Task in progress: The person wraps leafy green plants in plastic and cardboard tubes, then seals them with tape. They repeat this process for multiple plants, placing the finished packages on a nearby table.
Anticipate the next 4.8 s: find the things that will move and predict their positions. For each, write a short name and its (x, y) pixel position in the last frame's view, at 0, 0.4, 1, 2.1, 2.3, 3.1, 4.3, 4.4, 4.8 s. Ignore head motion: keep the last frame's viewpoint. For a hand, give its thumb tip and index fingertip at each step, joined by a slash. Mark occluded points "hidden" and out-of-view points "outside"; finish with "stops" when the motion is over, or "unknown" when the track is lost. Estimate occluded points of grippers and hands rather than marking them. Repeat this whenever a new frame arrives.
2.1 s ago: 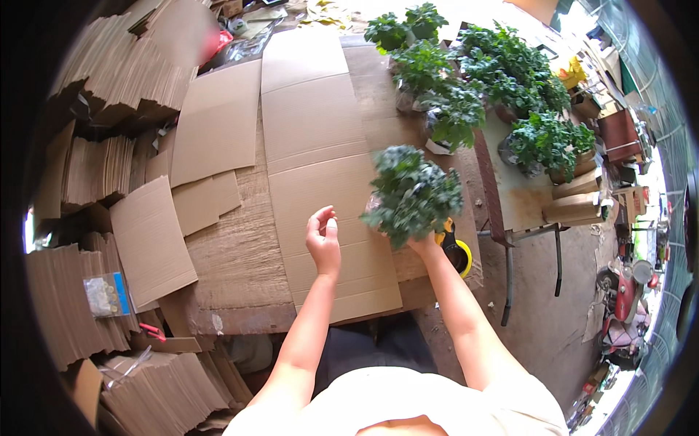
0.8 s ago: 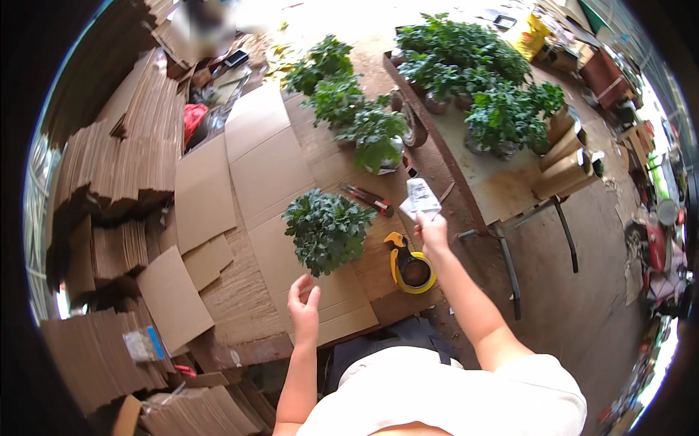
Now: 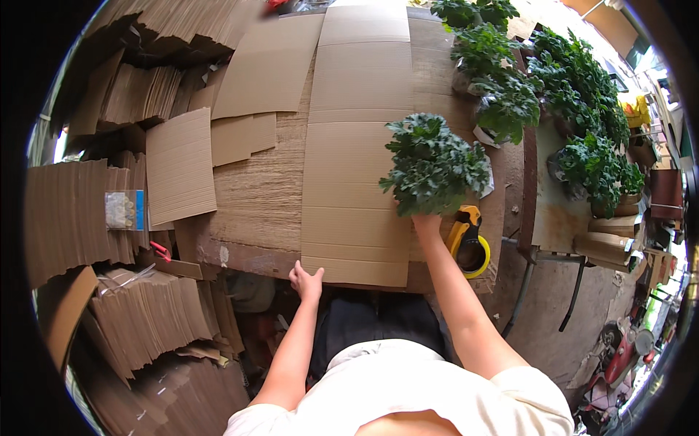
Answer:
leafy plant with plastic-wrapped root ball: (434, 166) (427, 156) (347, 161) (335, 246) (337, 275) (337, 290) (340, 285) stops
long creased cardboard sheet: (358, 147) (362, 148) (355, 142) (364, 148) (365, 160) (358, 170) stops
left hand: (323, 271)/(296, 261) (320, 264)/(314, 264) (318, 268)/(317, 266) (317, 267)/(318, 264) (316, 271)/(316, 268) (357, 282)/(366, 280) (377, 281)/(387, 279) stops
right hand: (404, 198)/(418, 187) (419, 186)/(432, 172) (388, 178)/(379, 137) (400, 261)/(391, 229) (398, 288)/(392, 255) (405, 299)/(395, 256) (401, 294)/(388, 246) (400, 295)/(388, 250) (403, 296)/(396, 254)

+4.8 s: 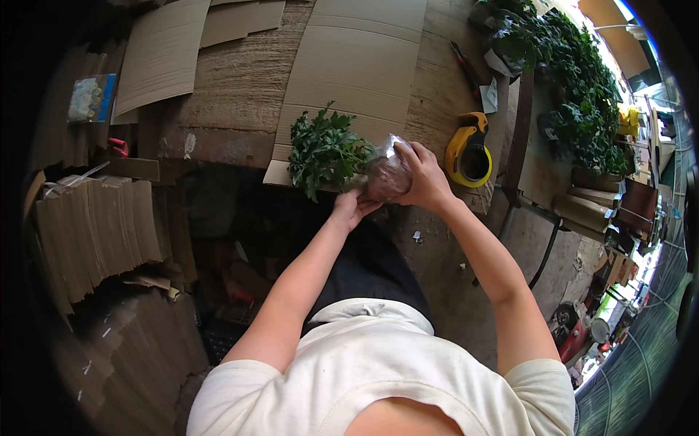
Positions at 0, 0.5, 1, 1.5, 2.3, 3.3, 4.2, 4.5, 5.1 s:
leafy plant with plastic-wrapped root ball: (345, 157) (345, 158) (346, 158) (353, 158) (338, 145) (338, 125) (331, 130) (329, 128) (327, 102)
long creased cardboard sheet: (356, 74) (355, 75) (352, 74) (348, 69) (348, 69) (348, 69) (339, 67) (330, 66) (338, 61)
left hand: (361, 185)/(372, 184) (359, 186)/(371, 187) (361, 203)/(371, 206) (368, 153)/(361, 147) (367, 195)/(392, 139) (380, 168)/(400, 116) (380, 179)/(392, 128) (378, 171)/(383, 133) (376, 160)/(386, 111)
right hand: (397, 197)/(398, 143) (401, 196)/(399, 147) (397, 184)/(400, 165) (396, 184)/(398, 167) (392, 184)/(398, 146) (400, 170)/(400, 122) (397, 154)/(402, 150) (389, 150)/(405, 140) (397, 114)/(395, 120)

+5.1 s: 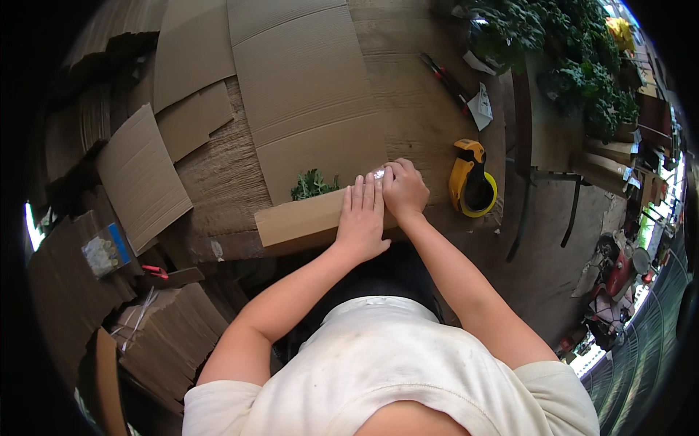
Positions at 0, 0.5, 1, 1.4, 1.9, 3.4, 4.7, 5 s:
leafy plant with plastic-wrapped root ball: (317, 185) (310, 165) (305, 161) hidden hidden hidden hidden hidden
long creased cardboard sheet: (309, 98) (310, 102) (310, 100) (311, 98) (313, 96) (301, 100) (302, 140) (300, 129)
rolled cardboard tube: (322, 218) (324, 196) (321, 189) (328, 189) (327, 184) (327, 214) (335, 235) (333, 232)
left hand: (383, 224)/(375, 177) (378, 214)/(370, 158) (375, 200)/(366, 158) (332, 176)/(321, 165) (326, 206)/(328, 153) (358, 232)/(362, 172) (378, 261)/(375, 213) (371, 220)/(367, 203)
right hand: (388, 170)/(388, 171) (384, 146)/(388, 153) (373, 164)/(375, 148) (372, 156)/(375, 146) (371, 138)/(378, 143) (382, 184)/(392, 172) (387, 229)/(383, 209) (384, 220)/(382, 201)

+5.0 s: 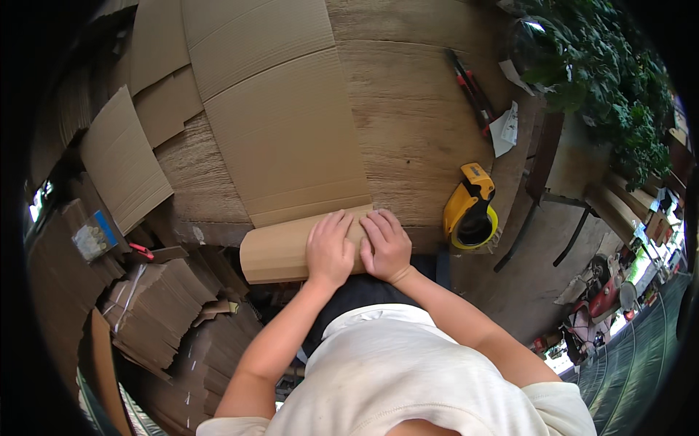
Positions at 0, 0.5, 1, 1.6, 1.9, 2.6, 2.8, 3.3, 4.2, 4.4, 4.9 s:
long creased cardboard sheet: (284, 120) (286, 135) (270, 139) (261, 144) (264, 148) (274, 148) (289, 118) (291, 109) (163, 108) stops
red and black utility knife: (472, 93) (468, 78) (303, 212) (282, 214) (316, 202) (390, 100) (409, 93) stops
left hand: (350, 238)/(349, 216) (355, 244)/(350, 221) (364, 240)/(355, 221) (373, 235)/(366, 229) (363, 232)/(359, 222) (347, 233)/(347, 223) (350, 234)/(348, 222) (353, 235)/(350, 223) (358, 233)/(355, 222) (361, 235)/(355, 221) (361, 246)/(356, 231)
right hand: (365, 240)/(366, 219) (478, 110)/(493, 91) (326, 225)/(302, 199) (295, 218)/(264, 215) (336, 206)/(302, 204) (406, 155)/(385, 134) (372, 187)/(382, 171) (373, 187)/(381, 174) (312, 167)/(318, 167) (370, 178)/(368, 175) (364, 219)/(369, 202)

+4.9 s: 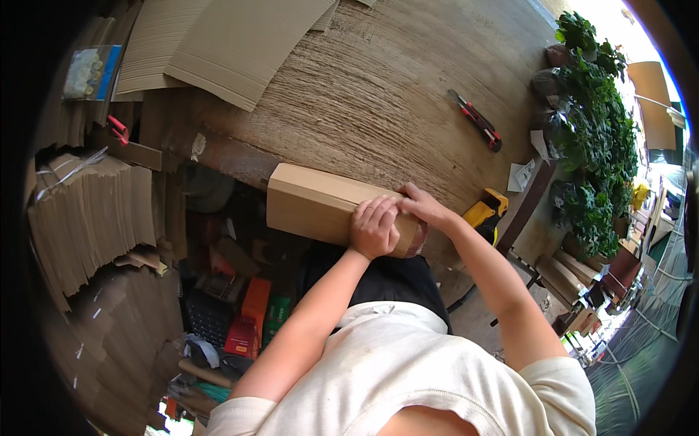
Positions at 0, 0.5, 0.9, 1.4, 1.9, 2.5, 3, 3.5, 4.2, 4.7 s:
rolled cardboard tube: (339, 209) (332, 225) (341, 220) (373, 188) (363, 202) (361, 201) (364, 199) (360, 206) (353, 208) (353, 207)
yellow tape dispenser: (485, 216) (485, 216) (485, 216) (485, 216) (485, 216) (485, 216) (485, 216) (494, 206) (448, 181) (452, 181)
left hand: (393, 222)/(396, 207) (380, 245)/(379, 194) (371, 238)/(376, 213) (385, 199)/(396, 151) (394, 210)/(400, 169) (400, 163)/(396, 158) (401, 159)/(398, 156) (407, 168)/(407, 164) (418, 175)/(421, 165) (417, 171)/(419, 170)
right hand: (396, 202)/(396, 194) (389, 266)/(394, 215) (392, 253)/(406, 215) (432, 181)/(436, 155) (415, 166)/(425, 154) (419, 174)/(423, 162) (452, 206)/(478, 208) (504, 225)/(520, 200) (447, 173)/(455, 148) (447, 172)/(457, 148)

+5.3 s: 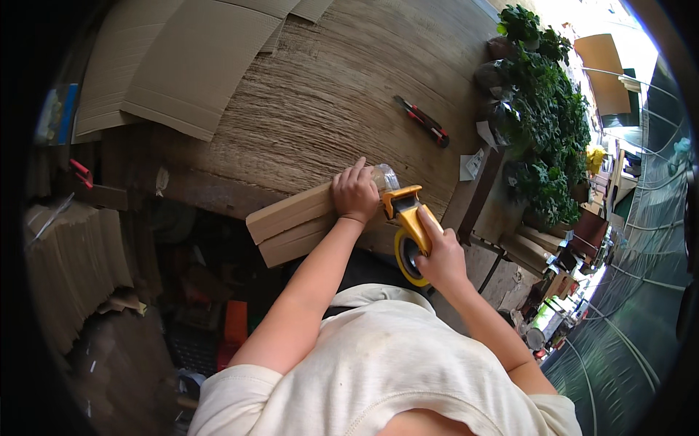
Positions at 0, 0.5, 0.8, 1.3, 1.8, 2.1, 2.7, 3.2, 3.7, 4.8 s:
rolled cardboard tube: (317, 218) (313, 202) (313, 197) (313, 184) (313, 182) (319, 185) (327, 177) (331, 130) (310, 110) (316, 88)
yellow tape dispenser: (412, 234) (403, 214) (401, 232) (395, 225) (399, 200) (395, 224) (385, 247) (400, 147) (392, 136) (379, 136)
left hand: (366, 177)/(370, 166) (380, 157)/(372, 154) (388, 172)/(381, 168) (377, 156)/(380, 137) (369, 197)/(385, 142) (364, 198)/(385, 148) (360, 192)/(386, 140) (356, 123)/(374, 70) (346, 122)/(351, 69) (349, 90)/(357, 54)
right hand: (421, 257)/(422, 209) (405, 233)/(413, 190) (403, 264)/(410, 219) (395, 241)/(407, 202) (395, 226)/(409, 186) (389, 250)/(405, 216) (383, 271)/(394, 242) (391, 184)/(409, 142) (382, 172)/(400, 127) (376, 170)/(387, 127)

